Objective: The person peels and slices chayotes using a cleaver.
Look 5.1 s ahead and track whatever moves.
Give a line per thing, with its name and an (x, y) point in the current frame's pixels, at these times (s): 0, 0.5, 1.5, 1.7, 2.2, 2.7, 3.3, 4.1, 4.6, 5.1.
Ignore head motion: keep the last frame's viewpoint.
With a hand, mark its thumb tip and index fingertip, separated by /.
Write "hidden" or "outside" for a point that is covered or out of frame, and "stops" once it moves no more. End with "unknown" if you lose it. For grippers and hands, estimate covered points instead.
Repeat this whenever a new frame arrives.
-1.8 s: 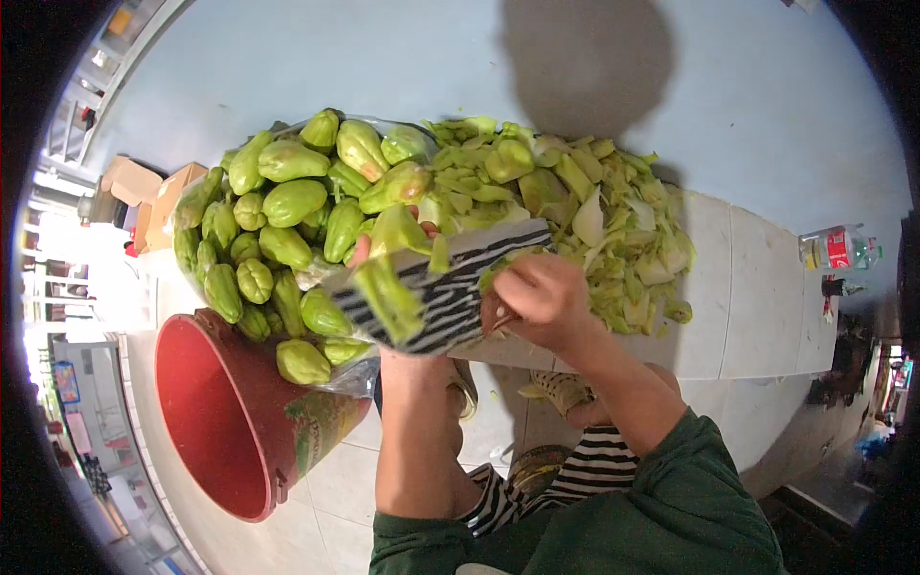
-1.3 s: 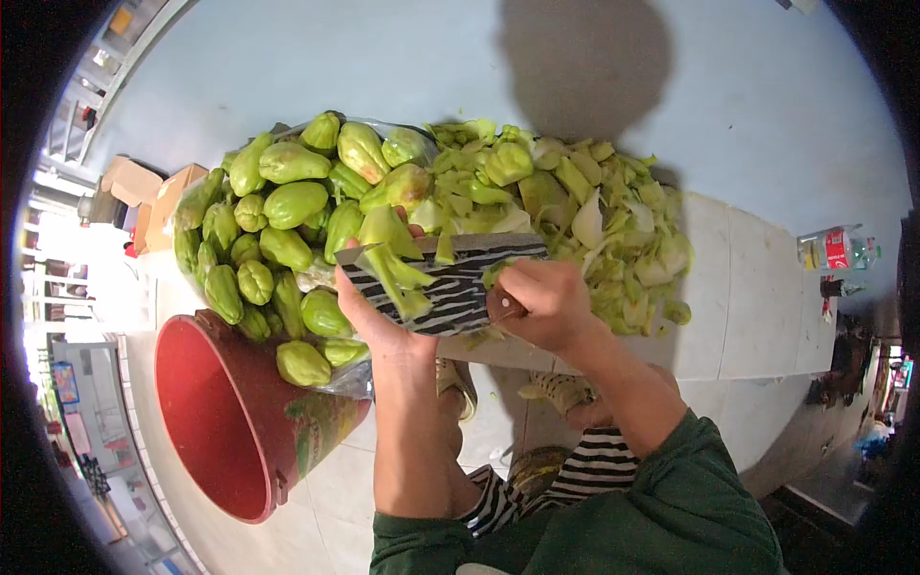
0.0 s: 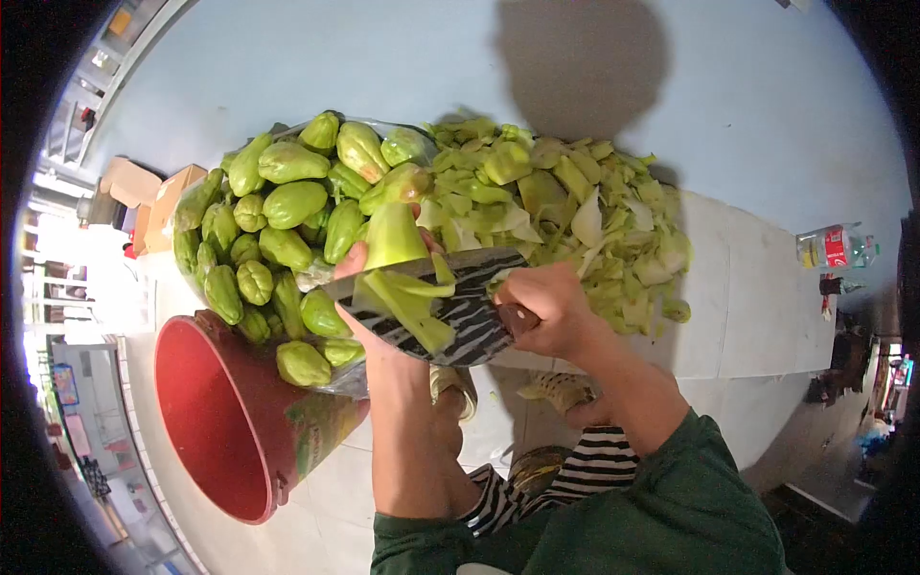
cleaver with striped blade and wooden handle: (436, 305) (437, 301) (441, 294) (463, 244) (476, 225) (434, 308) (432, 304) (446, 269) (436, 280) (441, 278)
pale green peeled chayote: (395, 249) (384, 244) (396, 247) (404, 277) (397, 260) (393, 254) (389, 255) (379, 270) (386, 245) (388, 245)
left hand: (339, 252)/(400, 208) (335, 240)/(392, 202) (349, 240)/(393, 213) (358, 246)/(403, 214) (353, 234)/(394, 208) (347, 237)/(398, 215) (347, 246)/(394, 230) (339, 246)/(375, 221) (339, 248)/(382, 225) (346, 243)/(382, 220)
right hand: (491, 313)/(508, 306) (497, 315)/(513, 300) (494, 309)/(516, 293) (512, 259)/(533, 263) (516, 259)/(537, 250) (496, 313)/(513, 302) (493, 314)/(508, 303) (501, 281)/(516, 284) (501, 292)/(517, 292) (495, 295)/(517, 283)

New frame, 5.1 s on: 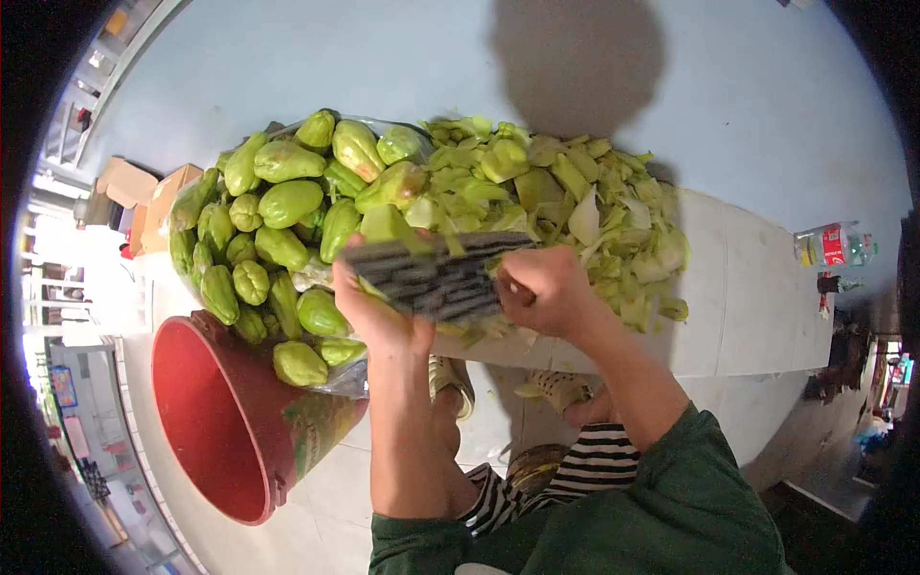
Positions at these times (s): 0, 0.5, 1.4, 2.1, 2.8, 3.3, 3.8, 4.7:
cleaver with striped blade and wooden handle: (437, 277) (429, 293) (422, 317) (420, 320) (422, 315) (421, 316) (429, 282) (424, 309)
left hand: (341, 243)/(377, 219) (346, 248)/(385, 218) (345, 246)/(401, 224) (334, 251)/(397, 216) (334, 254)/(394, 223) (337, 246)/(396, 221) (323, 261)/(364, 232) (351, 241)/(406, 209)
right hand: (491, 294)/(514, 282) (490, 299)/(510, 292) (491, 315)/(500, 309) (478, 330)/(501, 308) (482, 322)/(510, 310) (482, 321)/(510, 309) (493, 288)/(515, 290) (490, 312)/(500, 302)

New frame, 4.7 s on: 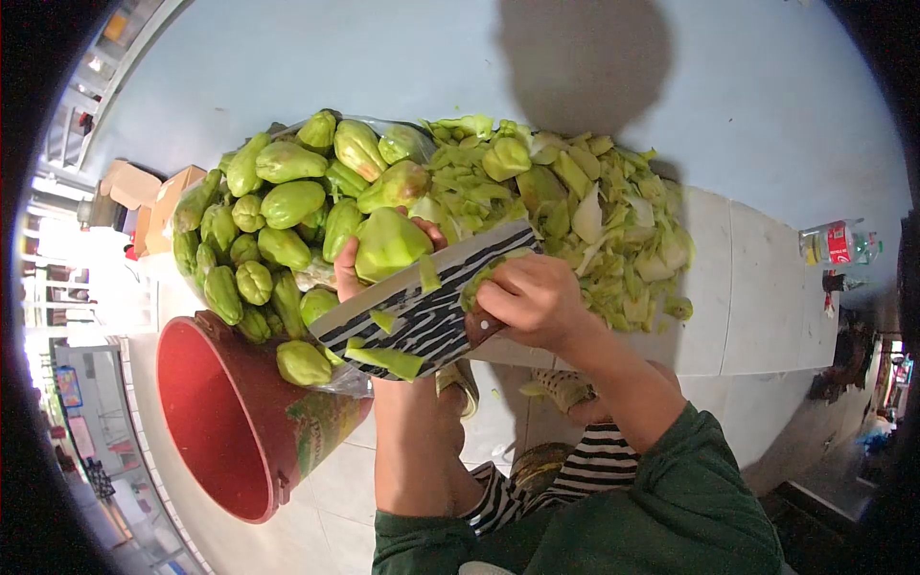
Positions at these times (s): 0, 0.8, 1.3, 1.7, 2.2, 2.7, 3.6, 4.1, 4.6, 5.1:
cleaver with striped blade and wooden handle: (424, 309) (449, 250) (455, 237) (426, 304) (437, 275) (451, 252) (454, 231) (463, 216) (424, 305) (428, 297)
pale green peeled chayote: (391, 247) (375, 269) (383, 254) (391, 249) (386, 245) (389, 271) (384, 268) (386, 255) (399, 246) (395, 244)
left hand: (351, 242)/(405, 209) (330, 247)/(374, 206) (339, 240)/(379, 208) (357, 241)/(403, 215) (345, 251)/(383, 225) (348, 243)/(379, 216) (349, 244)/(384, 217) (349, 238)/(386, 212) (362, 233)/(406, 224) (355, 232)/(392, 219)
right hand: (491, 312)/(501, 302) (494, 279)/(509, 265) (499, 271)/(519, 265) (484, 311)/(505, 299) (490, 291)/(517, 278) (500, 268)/(520, 263) (496, 261)/(520, 255) (509, 259)/(525, 249) (492, 308)/(503, 299) (502, 295)/(511, 294)

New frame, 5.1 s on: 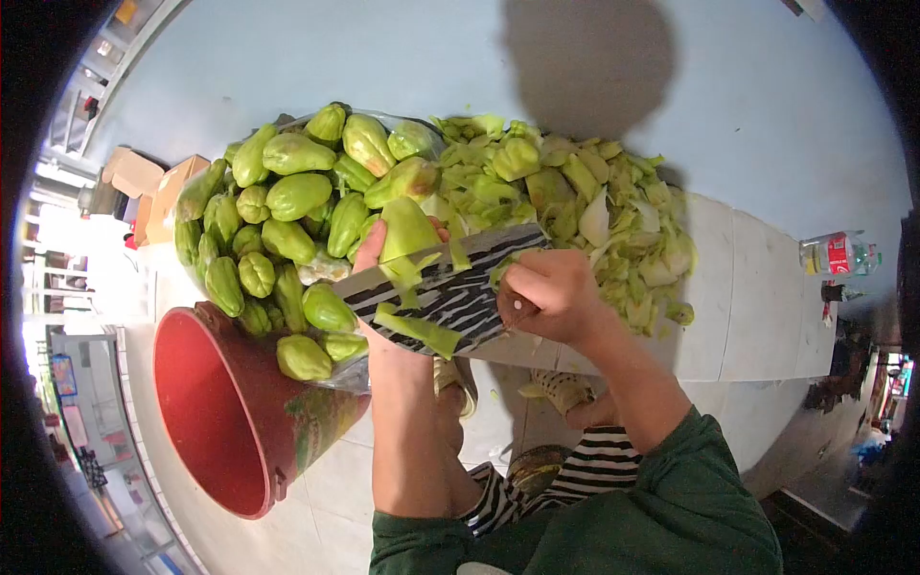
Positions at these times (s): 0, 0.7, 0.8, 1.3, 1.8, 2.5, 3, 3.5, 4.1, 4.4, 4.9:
cleaver with striped blade and wooden handle: (438, 293) (467, 229) (475, 213) (438, 300) (448, 279) (454, 259) (479, 222) (430, 313) (440, 296) (457, 257) (442, 297)
pale green peeled chayote: (408, 239) (413, 263) (408, 259) (400, 245) (388, 237) (399, 270) (398, 259) (396, 253) (384, 248) (383, 267) (404, 244)
left hand: (368, 225)/(406, 213) (378, 238)/(415, 215) (385, 230)/(422, 208) (365, 230)/(410, 214) (347, 235)/(380, 216) (356, 231)/(388, 209) (359, 231)/(414, 206) (358, 229)/(409, 211) (347, 230)/(401, 211) (341, 234)/(381, 202) (369, 234)/(418, 220)
right hand: (513, 294)/(523, 293) (514, 269)/(531, 263) (521, 261)/(539, 256) (493, 312)/(516, 299) (509, 289)/(527, 290) (513, 280)/(524, 279) (520, 268)/(537, 265) (496, 314)/(507, 308) (498, 310)/(512, 297) (509, 284)/(528, 282) (498, 310)/(519, 293)

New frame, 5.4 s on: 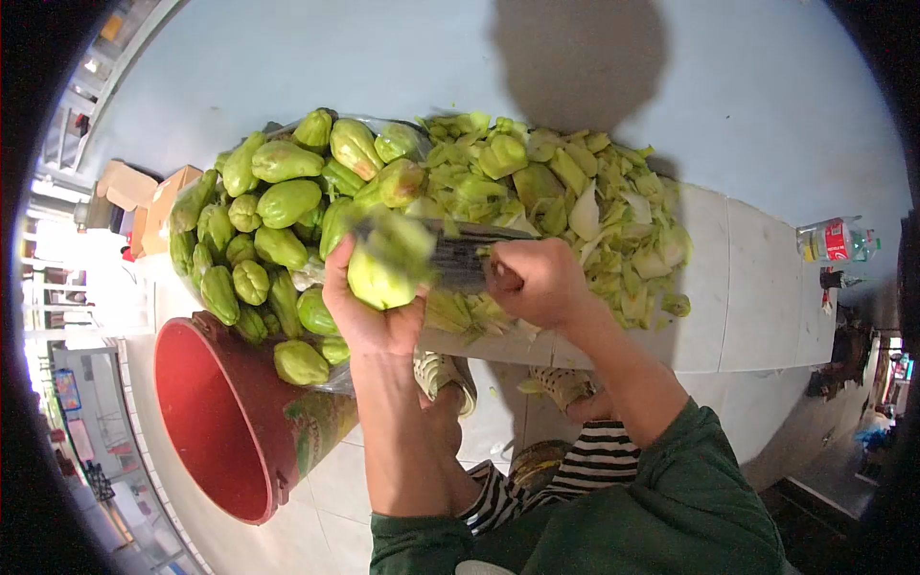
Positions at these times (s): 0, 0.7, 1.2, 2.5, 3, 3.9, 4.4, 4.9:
cleaver with striped blade and wooden handle: (444, 253) (436, 263) (449, 236) (418, 314) (436, 256) (544, 226) (592, 233) (618, 231)
pale green peeled chayote: (385, 269) (374, 275) (382, 269) (391, 252) (386, 268) (419, 311) stops
left hand: (338, 242)/(381, 221) (320, 244)/(355, 218) (339, 246)/(378, 224) (350, 232)/(392, 213) (345, 237)/(388, 215) (510, 326)/(516, 223) (550, 311)/(579, 213) (492, 271)/(480, 181)
right hand: (499, 281)/(511, 282) (490, 279)/(512, 271) (502, 264)/(517, 264) (480, 323)/(498, 306) (484, 290)/(504, 282) (562, 277)/(568, 261) (603, 283)/(605, 273) (640, 294)/(644, 269)

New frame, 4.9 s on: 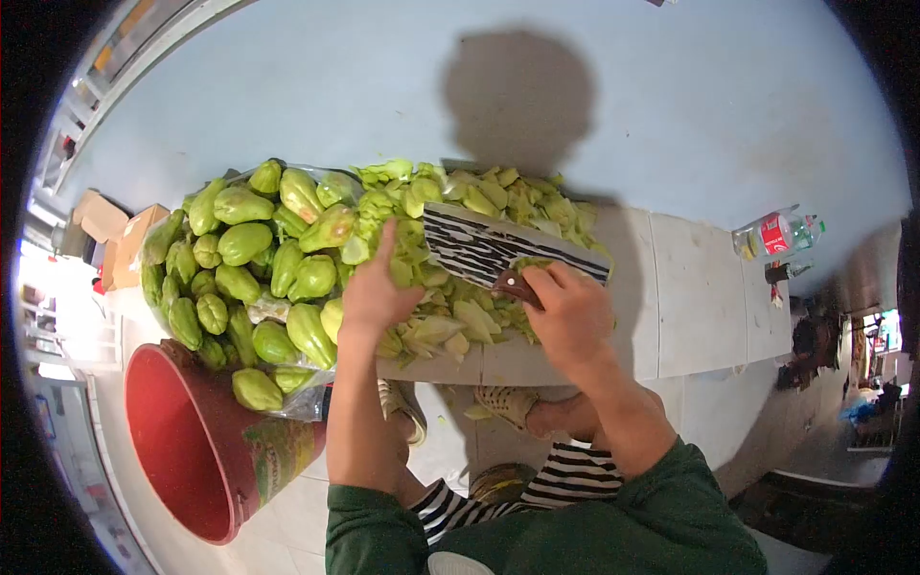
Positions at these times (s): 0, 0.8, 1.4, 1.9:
cleaver with striped blade and wooden handle: (503, 249) (332, 278) (309, 288) (319, 287)
pale green peeled chayote: (336, 319) (320, 286) (287, 311) (259, 337)
left hand: (408, 295)/(393, 219) (300, 261)/(321, 251) (278, 280)/(298, 267) (292, 323)/(288, 291)
right hand: (531, 301)/(530, 278) (374, 347)/(391, 330) (340, 351)/(360, 339) (339, 342)/(360, 338)

